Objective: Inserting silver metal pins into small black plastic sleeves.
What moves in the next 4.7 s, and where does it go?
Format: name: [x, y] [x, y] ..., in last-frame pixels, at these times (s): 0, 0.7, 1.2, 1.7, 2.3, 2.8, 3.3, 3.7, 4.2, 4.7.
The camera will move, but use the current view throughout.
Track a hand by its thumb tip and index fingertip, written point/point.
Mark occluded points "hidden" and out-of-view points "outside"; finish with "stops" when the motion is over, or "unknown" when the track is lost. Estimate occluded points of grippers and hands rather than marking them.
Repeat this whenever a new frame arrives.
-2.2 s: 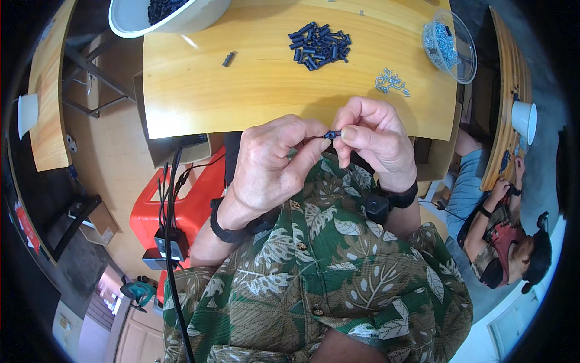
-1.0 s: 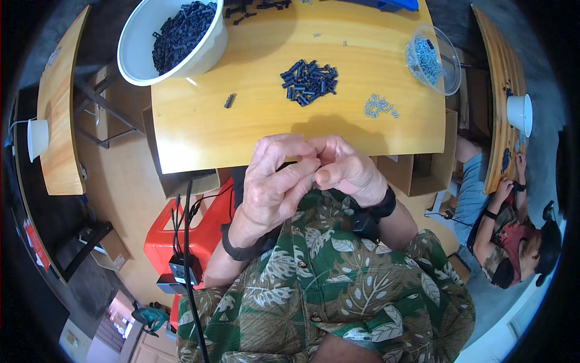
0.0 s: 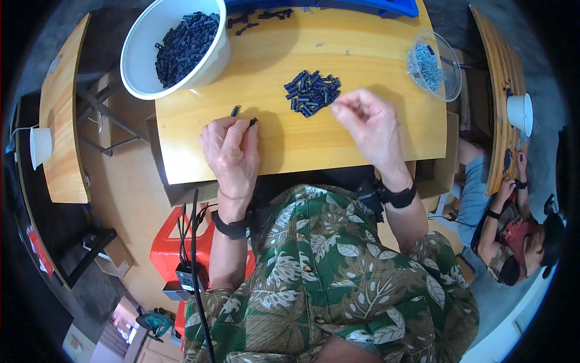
black plastic sleeve: [253, 122] [230, 113] hidden hidden hidden hidden hidden hidden [228, 109] [227, 110]
assembled black plastic sleeve: [236, 111] [236, 111] [236, 111] [236, 111] [236, 111] [236, 111] [237, 98] [233, 103] stops
left hand: [251, 127]/[247, 122] [250, 125]/[243, 111] [251, 125]/[243, 112] [248, 124]/[242, 112] [248, 123]/[241, 112] [247, 120]/[241, 109] [247, 116]/[243, 99] [249, 117]/[244, 99] [244, 121]/[238, 104] [249, 131]/[247, 114]
right hand: [334, 108]/[336, 108] [345, 63]/[335, 48] [339, 63]/[326, 52] [338, 67]/[337, 64] [362, 109]/[357, 101] [356, 114]/[352, 108] [334, 116]/[330, 105] [342, 127]/[345, 107] [349, 123]/[352, 109] [342, 118]/[346, 114]

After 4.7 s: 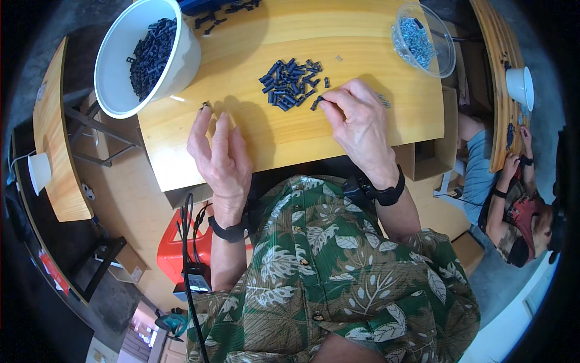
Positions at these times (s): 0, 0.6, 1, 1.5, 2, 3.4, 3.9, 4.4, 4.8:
black plastic sleeve: [322, 99] [321, 151] [307, 154] [300, 144] [296, 147] [308, 176] [298, 165] [297, 156] [293, 151]
small silver metal pin: [339, 58] [339, 58] [339, 58] [339, 58] [340, 57] [318, 174] hidden hidden hidden
left hand: [231, 130]/[225, 114] [291, 158]/[286, 143] [303, 163]/[303, 147] [294, 151]/[293, 142] [291, 152]/[289, 144] [299, 179]/[298, 168] [293, 171]/[292, 162] [296, 162]/[294, 152] [289, 156]/[287, 150]
right hand: [326, 105]/[330, 101] [333, 147]/[327, 138] [318, 154]/[319, 146] [356, 65]/[355, 62] [344, 63]/[344, 60] [321, 167]/[319, 145] [308, 160]/[305, 149] [304, 156]/[305, 154] [313, 126]/[318, 125]

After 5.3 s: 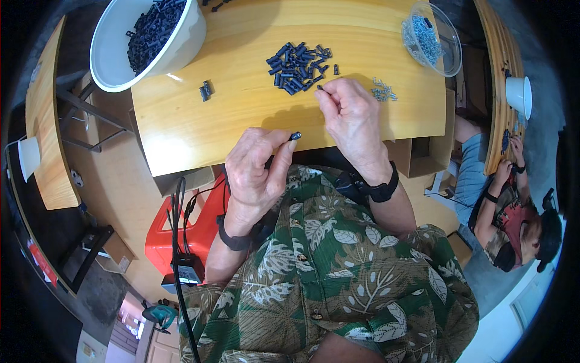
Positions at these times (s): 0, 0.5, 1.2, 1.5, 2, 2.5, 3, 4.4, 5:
black plastic sleeve: [295, 136] [303, 149] [310, 157] [309, 155] [309, 155] [311, 157] [313, 157] [312, 149] [310, 151]
black plastic plunger: [320, 88] [334, 138] [330, 155] [325, 151] [322, 155] [326, 156] [322, 157] [320, 148] [313, 152]
left hand: [289, 142]/[286, 135] [296, 153]/[293, 147] [304, 164]/[299, 156] [304, 161]/[298, 155] [304, 161]/[298, 154] [305, 163]/[300, 157] [305, 163]/[303, 158] [305, 158]/[304, 149] [306, 161]/[304, 149]
right hand: [318, 95]/[329, 91] [340, 139]/[334, 129] [341, 150]/[337, 145] [337, 146]/[334, 143] [334, 153]/[329, 144] [338, 154]/[331, 144] [334, 155]/[331, 148] [330, 143]/[326, 143] [325, 144]/[319, 144]

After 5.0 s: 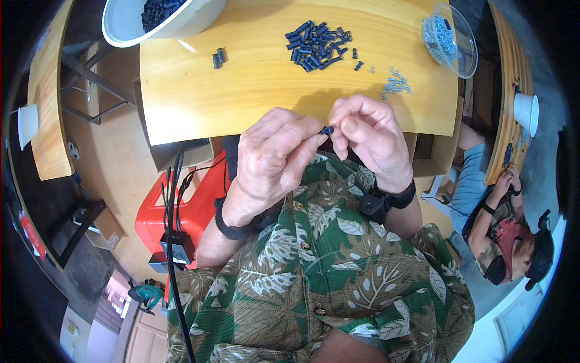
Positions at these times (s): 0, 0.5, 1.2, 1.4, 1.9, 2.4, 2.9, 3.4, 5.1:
black plastic sleeve: [324, 131] [331, 143] [310, 128] [304, 125] [206, 60] hidden hidden hidden [207, 68]
black plastic sleeve: hidden hidden hidden hidden hidden hidden hidden [323, 69] [327, 110]
left hand: [319, 141]/[319, 128] [317, 149]/[323, 134] [314, 151]/[319, 137] [294, 132]/[295, 120] [206, 67]/[202, 62] [225, 54]/[221, 44] [222, 70]/[224, 59] [218, 78]/[222, 65] [319, 170]/[301, 169]
right hand: [342, 124]/[335, 124] [333, 150]/[307, 141] [314, 149]/[294, 144] [311, 137]/[295, 133] [317, 116]/[314, 115] [324, 110]/[321, 110] [343, 95]/[343, 95] [329, 78]/[330, 71] [333, 112]/[324, 104]

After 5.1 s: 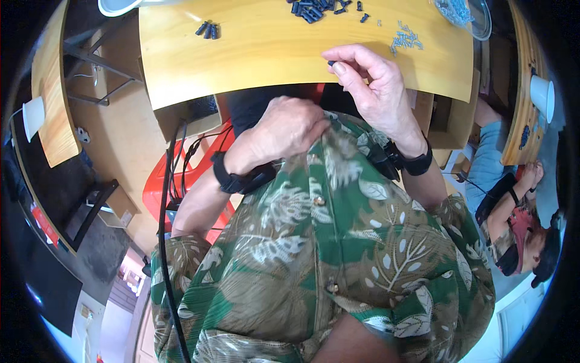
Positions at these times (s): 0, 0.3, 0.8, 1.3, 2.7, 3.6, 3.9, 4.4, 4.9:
black plastic sleeve: [332, 64] [321, 63] [328, 78] [324, 86] [320, 76] [318, 76] [320, 74] [326, 73] [328, 74]
small silver metal pin: [379, 22] [379, 22] [379, 22] [379, 22] [379, 22] [377, 26] [375, 33] [352, 58] [341, 65]
left hand: [328, 131]/[308, 130] [324, 106]/[320, 105] [328, 120]/[316, 117] [318, 108]/[314, 94] [317, 87]/[316, 74] [314, 84]/[314, 74] [314, 82]/[314, 72] [323, 84]/[318, 71] [321, 83]/[318, 71]
right hand: [338, 65]/[328, 58] [324, 69]/[317, 61] [334, 79]/[324, 72] [336, 84]/[328, 75] [332, 77]/[335, 72] [380, 32]/[385, 32] [379, 37]/[377, 33] [363, 60]/[357, 51] [350, 70]/[357, 59]

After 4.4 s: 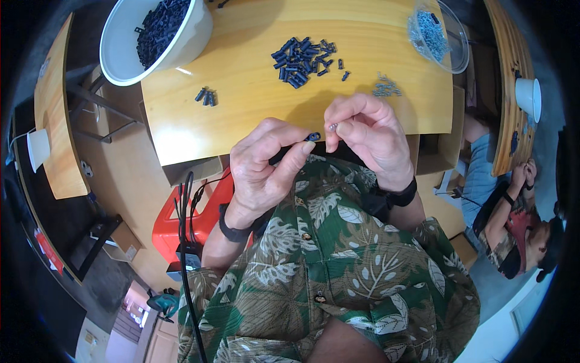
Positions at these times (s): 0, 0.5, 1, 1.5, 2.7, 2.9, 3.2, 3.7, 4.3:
small silver metal pin: [333, 126] [323, 134] hidden hidden hidden hidden hidden hidden hidden
black plastic plunger: [345, 75] [345, 75] [345, 75] [345, 75] [345, 76] [344, 81] [341, 94] [335, 123] [330, 135]
left hand: [310, 146]/[306, 137] [309, 145]/[306, 136] [305, 141]/[310, 133] [312, 146]/[310, 141] [306, 134]/[303, 129] [306, 136]/[303, 130] [305, 137]/[303, 131] [307, 143]/[304, 134] [307, 147]/[302, 140]
right hand: [343, 124]/[337, 115] [333, 134]/[338, 125] [332, 136]/[331, 133] [332, 138]/[333, 125] [346, 80]/[353, 78] [345, 80]/[351, 76] [344, 83]/[349, 77] [344, 124]/[336, 114] [342, 139]/[340, 128]

